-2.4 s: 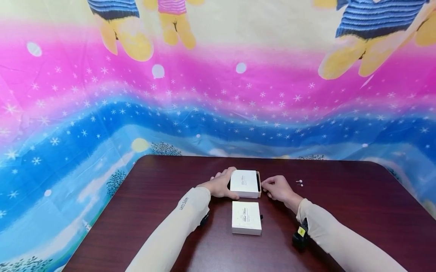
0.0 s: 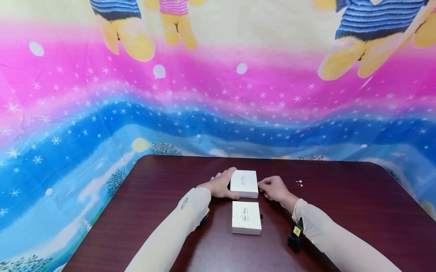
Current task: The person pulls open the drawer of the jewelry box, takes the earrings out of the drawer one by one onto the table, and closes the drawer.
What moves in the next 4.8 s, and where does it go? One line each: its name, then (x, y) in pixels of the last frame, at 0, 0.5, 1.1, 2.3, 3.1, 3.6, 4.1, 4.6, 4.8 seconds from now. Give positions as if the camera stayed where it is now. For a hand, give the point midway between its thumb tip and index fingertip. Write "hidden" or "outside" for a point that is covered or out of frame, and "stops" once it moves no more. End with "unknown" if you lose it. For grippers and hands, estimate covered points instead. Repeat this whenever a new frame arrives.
left hand: (240, 182) (240, 183) (239, 180) (231, 181) (223, 183) (221, 185) (222, 187) (225, 192) (226, 194)
right hand: (260, 185) (261, 186) (266, 186) (272, 189) (272, 192) (274, 196) (275, 198) (275, 203) (275, 206)

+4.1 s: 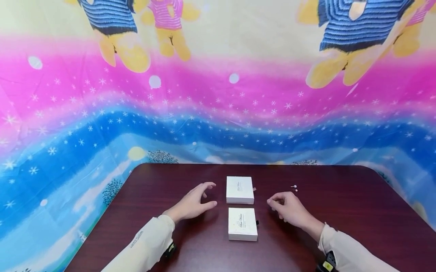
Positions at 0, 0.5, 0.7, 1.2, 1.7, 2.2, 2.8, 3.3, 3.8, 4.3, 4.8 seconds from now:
left hand: (218, 194) (221, 199) (222, 201) (227, 207) (232, 211) (237, 218) (239, 220) (240, 221) (239, 223) stops
right hand: (270, 203) (270, 208) (270, 211) (268, 216) (266, 220) (262, 222) (260, 223) stops

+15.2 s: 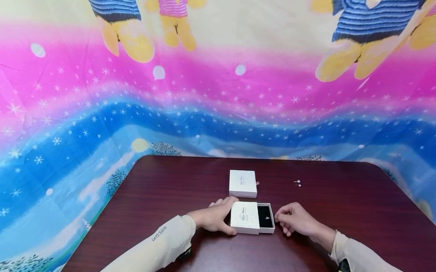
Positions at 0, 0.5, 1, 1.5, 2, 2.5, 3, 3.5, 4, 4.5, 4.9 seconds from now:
jewelry box drawer with black pull tab: (266, 218) (266, 217) (267, 218) (269, 217) (270, 217) (271, 218) stops
right hand: (278, 221) (279, 222) (282, 222) (284, 221) (286, 222) (288, 222) (290, 223) (291, 222) (292, 223) (292, 221) (294, 217)

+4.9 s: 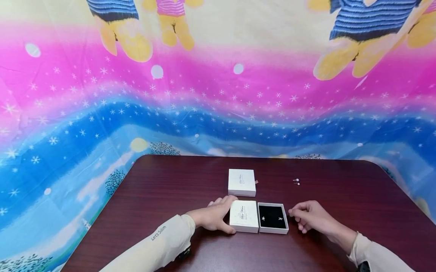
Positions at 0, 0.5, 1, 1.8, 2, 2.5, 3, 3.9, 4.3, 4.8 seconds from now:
right hand: (292, 216) (294, 208) (291, 204) (284, 204) (283, 205) (279, 207) (275, 210) (270, 214) (267, 218) (267, 220)

